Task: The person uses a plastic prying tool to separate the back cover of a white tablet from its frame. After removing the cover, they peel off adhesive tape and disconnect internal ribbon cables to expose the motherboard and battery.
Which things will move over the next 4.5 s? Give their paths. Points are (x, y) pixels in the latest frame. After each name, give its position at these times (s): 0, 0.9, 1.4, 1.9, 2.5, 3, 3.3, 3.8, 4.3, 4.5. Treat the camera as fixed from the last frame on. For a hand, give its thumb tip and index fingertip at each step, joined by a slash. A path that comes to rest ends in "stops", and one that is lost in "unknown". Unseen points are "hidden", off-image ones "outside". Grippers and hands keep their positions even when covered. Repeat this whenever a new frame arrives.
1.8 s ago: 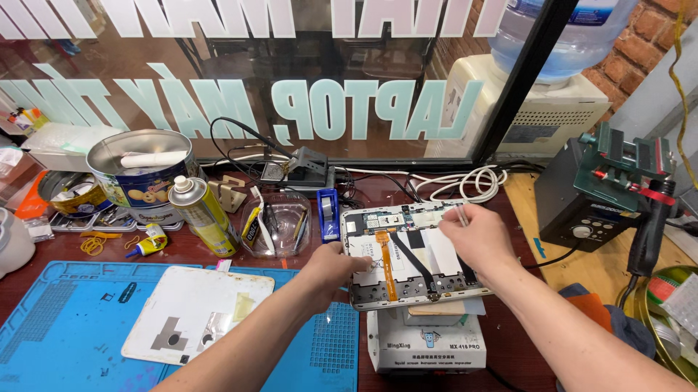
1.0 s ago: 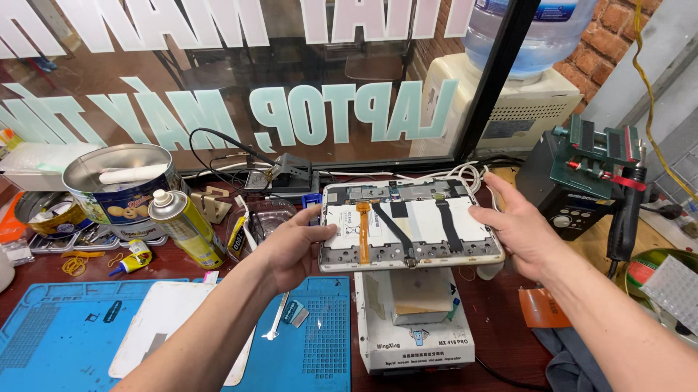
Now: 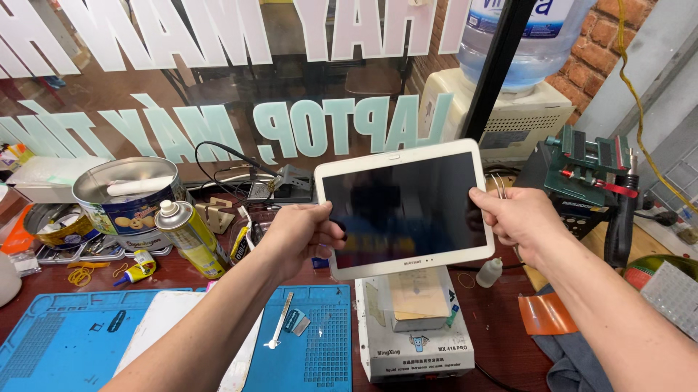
white tablet with back cover removed: (404, 209) (409, 232) (404, 212) (414, 243) (419, 260) stops
metal tweezers: (499, 189) (495, 206) (501, 196) (502, 229) (498, 235) (408, 258) (408, 260) (449, 230) stops
left hand: (327, 203)/(336, 220) (330, 217)/(323, 235) (331, 203)/(341, 217) (354, 258)/(329, 216) (360, 282)/(334, 240) (381, 255)/(342, 229) (380, 256)/(339, 229) (378, 252)/(355, 233) (365, 257)/(360, 243) (364, 258)/(363, 259)
right hand: (474, 194)/(483, 210) (470, 212)/(492, 228) (482, 195)/(488, 217) (484, 241)/(479, 220) (475, 250)/(479, 233) (398, 267)/(399, 250) (402, 269)/(400, 254) (432, 233)/(428, 238) stops

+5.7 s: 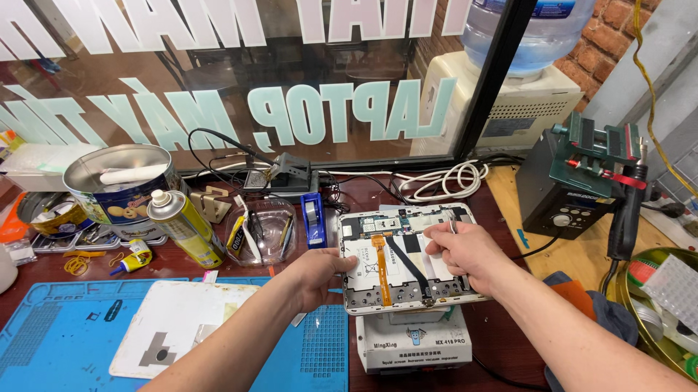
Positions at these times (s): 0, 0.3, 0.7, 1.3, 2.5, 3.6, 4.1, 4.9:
metal tweezers: (453, 226) (451, 227) (451, 227) (409, 240) (391, 235) (392, 237) (394, 237) (397, 224)
left hand: (357, 258)/(363, 259) (357, 261)/(345, 247) (356, 261)/(345, 249) (359, 263)/(353, 253) (392, 251)/(362, 206) stops
right hand: (434, 233)/(427, 235) (433, 235)/(426, 234) (434, 234)/(426, 235) (397, 258)/(408, 251) (401, 241)/(399, 232) (401, 242)/(400, 235) (401, 240)/(400, 234) (393, 235)/(392, 232)

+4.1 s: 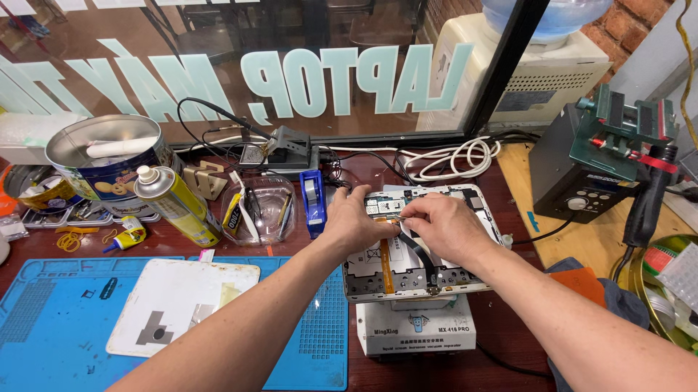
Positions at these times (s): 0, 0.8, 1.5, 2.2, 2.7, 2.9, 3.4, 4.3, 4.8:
metal tweezers: (399, 219) (403, 205) (417, 216) (410, 231) (408, 234) (407, 235) (403, 232) stops
left hand: (397, 235)/(365, 187) (396, 235)/(366, 189) (396, 231)/(364, 187) (397, 230)/(366, 188) (387, 223)/(366, 189) stops
right hand: (407, 223)/(405, 217) (399, 217)/(397, 214) (407, 230)/(415, 225) (407, 246)/(398, 229) (406, 245)/(399, 228) (406, 246)/(398, 223) (407, 243)/(394, 220) (406, 242)/(397, 221) (401, 244)/(399, 223)

